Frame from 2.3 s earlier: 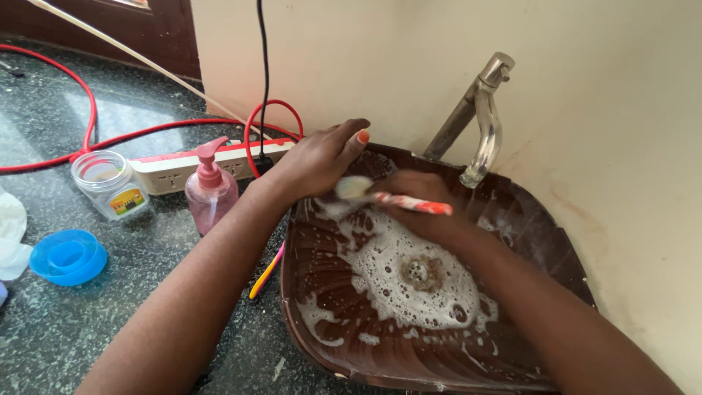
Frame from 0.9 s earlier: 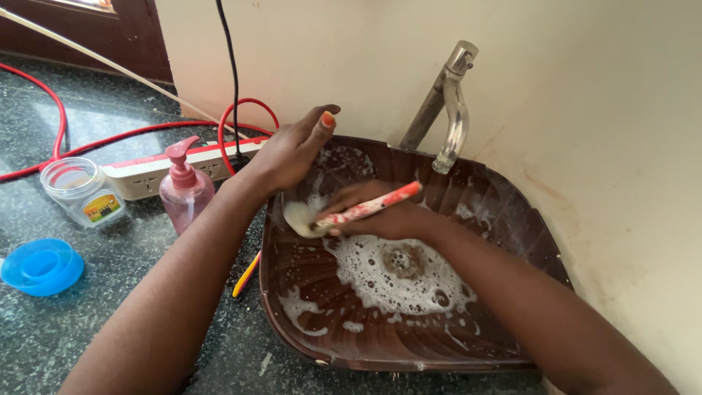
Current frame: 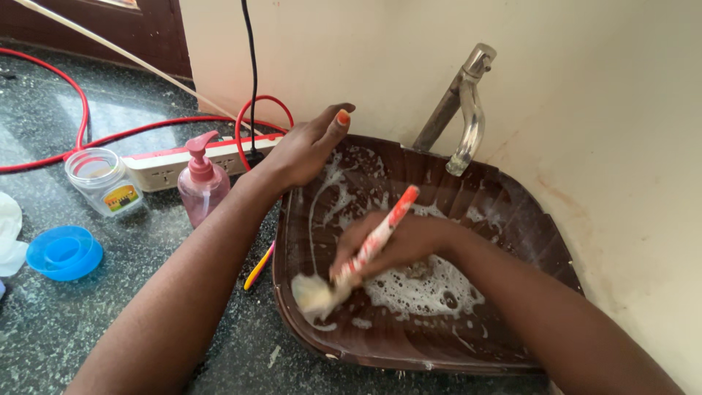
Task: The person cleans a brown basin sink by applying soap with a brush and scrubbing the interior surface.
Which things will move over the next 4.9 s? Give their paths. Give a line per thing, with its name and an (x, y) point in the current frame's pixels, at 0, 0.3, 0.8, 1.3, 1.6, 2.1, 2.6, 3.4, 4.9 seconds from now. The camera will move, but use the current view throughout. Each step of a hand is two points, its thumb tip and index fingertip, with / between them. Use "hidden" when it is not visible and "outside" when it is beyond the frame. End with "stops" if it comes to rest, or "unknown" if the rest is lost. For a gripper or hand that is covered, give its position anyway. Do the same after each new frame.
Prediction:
red and white paintbrush: (360, 258) (359, 204) (369, 270) (359, 251) (387, 239) (417, 290) (488, 229) (435, 286) (461, 217)
left hand: (345, 114)/(346, 106) (347, 114)/(346, 105) (347, 117)/(345, 110) (348, 117)/(344, 111) (345, 119)/(343, 112) (345, 118)/(342, 118) (349, 119)/(347, 120) (351, 126)/(347, 126) (350, 124)/(345, 128)
right hand: (356, 282)/(336, 275) (337, 212)/(337, 197) (373, 304)/(345, 298) (347, 273)/(328, 265) (383, 252)/(369, 240) (413, 322)/(389, 313) (479, 242)/(479, 234) (429, 315)/(408, 298) (463, 225)/(447, 207)

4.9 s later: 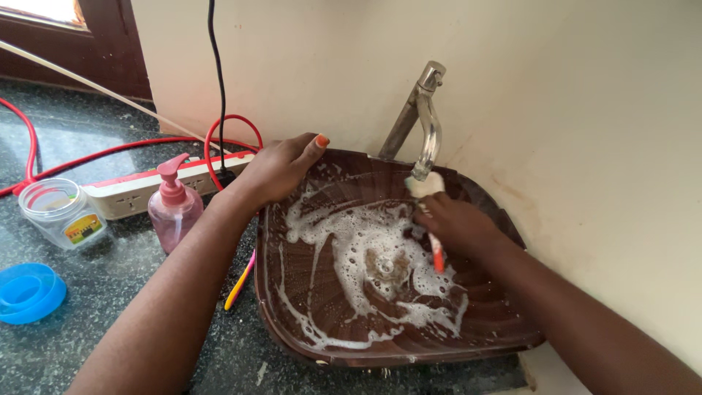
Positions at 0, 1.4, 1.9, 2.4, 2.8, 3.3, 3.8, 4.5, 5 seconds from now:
red and white paintbrush: (430, 219) (445, 222) (414, 216) (406, 230) (457, 236) (486, 218) (498, 304) (456, 299) (447, 219)
right hand: (433, 227)/(417, 211) (446, 225)/(430, 207) (412, 236)/(399, 219) (405, 236)/(393, 232) (467, 238)/(465, 236) (485, 225)/(489, 220) (517, 327)/(506, 311) (465, 337)/(449, 319) (450, 227)/(435, 217)

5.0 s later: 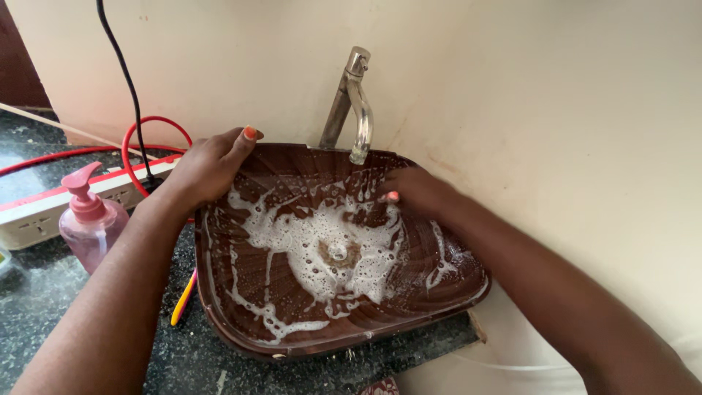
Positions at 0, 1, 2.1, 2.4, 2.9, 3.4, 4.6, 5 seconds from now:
red and white paintbrush: (393, 197) (419, 273) (271, 213) (305, 277) (262, 192) (324, 281) (344, 222) (398, 237)
right hand: (396, 205)/(381, 198) (434, 295)/(441, 287) (250, 224)/(245, 210) (300, 316)/(275, 311) (229, 204)/(232, 185) (329, 309)/(307, 305) (337, 229)/(343, 224) (394, 253)/(383, 245)

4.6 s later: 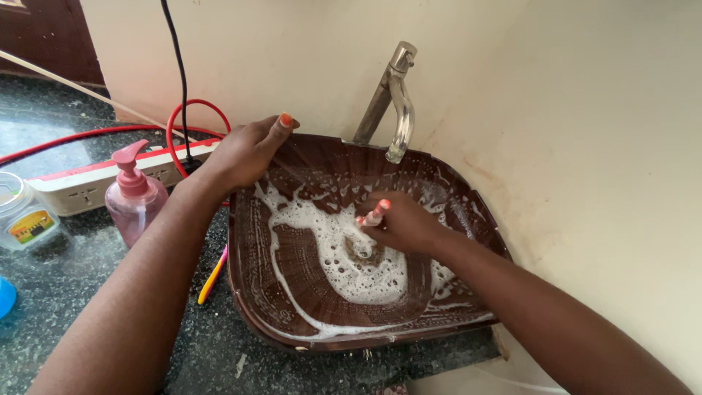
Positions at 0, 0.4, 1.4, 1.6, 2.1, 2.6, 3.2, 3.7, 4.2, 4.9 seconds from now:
red and white paintbrush: (371, 218) (425, 239) (418, 238) (398, 196) (319, 248) (309, 184) (298, 227) (331, 233) (403, 216) (394, 210)
right hand: (364, 225)/(369, 221) (420, 255)/(409, 245) (419, 256)/(407, 249) (387, 206)/(386, 198) (301, 265)/(299, 254) (294, 188)/(302, 178) (278, 243)/(271, 234) (317, 256)/(312, 246) (395, 238)/(388, 230) (386, 227)/(387, 221)

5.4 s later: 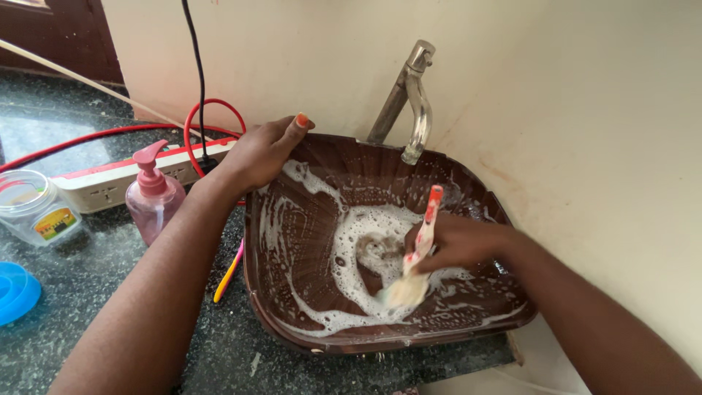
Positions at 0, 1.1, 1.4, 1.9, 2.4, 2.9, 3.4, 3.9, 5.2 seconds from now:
red and white paintbrush: (419, 252) (353, 234) (378, 218) (405, 198) (326, 225) (350, 203) (340, 214) (413, 292) (470, 287)
left hand: (304, 121)/(301, 126) (308, 119)/(305, 128) (306, 123)/(304, 132) (303, 120)/(302, 131) (300, 120)/(304, 127) (337, 218)/(352, 174) (332, 221)/(324, 210) (437, 296)/(403, 305) (485, 299)/(462, 304)
right hand: (419, 272)/(414, 263) (344, 235)/(332, 219) (369, 208)/(366, 207) (400, 211)/(404, 206) (306, 234)/(311, 227) (337, 223)/(343, 207) (439, 217)/(440, 206) (422, 181)/(426, 176) (418, 184)/(424, 182)

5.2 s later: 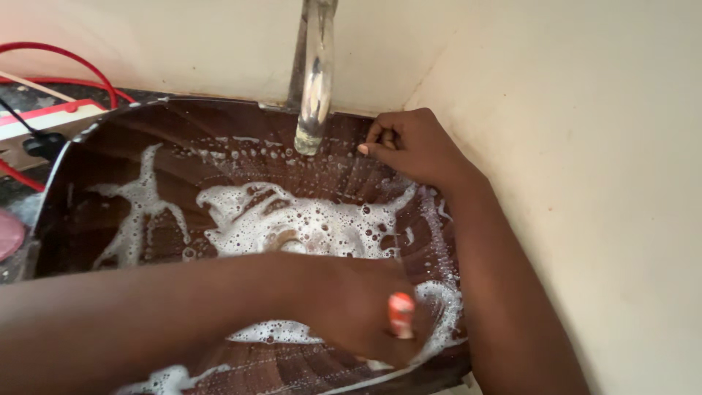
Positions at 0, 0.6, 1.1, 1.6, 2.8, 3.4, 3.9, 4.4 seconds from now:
red and white paintbrush: (399, 327) (357, 325) (396, 282) (379, 244) (396, 277) (369, 218) (365, 206) (363, 195)
left hand: (414, 353)/(385, 350) (360, 346)/(350, 330) (387, 312)/(369, 294) (398, 261)/(408, 258) (388, 298)/(399, 300) (376, 236)/(369, 240) (348, 221)/(345, 218) (349, 217)/(356, 212)
right hand: (364, 153)/(375, 149) (366, 150)/(378, 147) (369, 147)/(382, 143) (368, 148)/(381, 146) (369, 146)/(380, 146) (372, 138)/(382, 136) (370, 141)/(380, 140) (409, 84)/(413, 91)

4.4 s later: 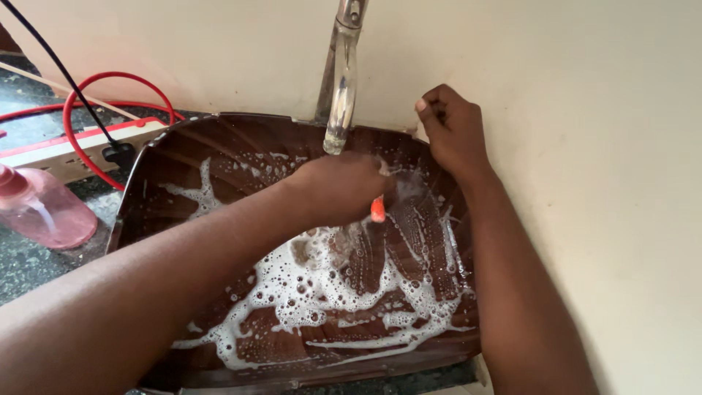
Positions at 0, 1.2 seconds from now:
red and white paintbrush: (378, 197) (409, 223)
left hand: (366, 216)/(373, 213) (389, 231)/(411, 223)
right hand: (417, 103)/(421, 109) (443, 84)/(444, 98)

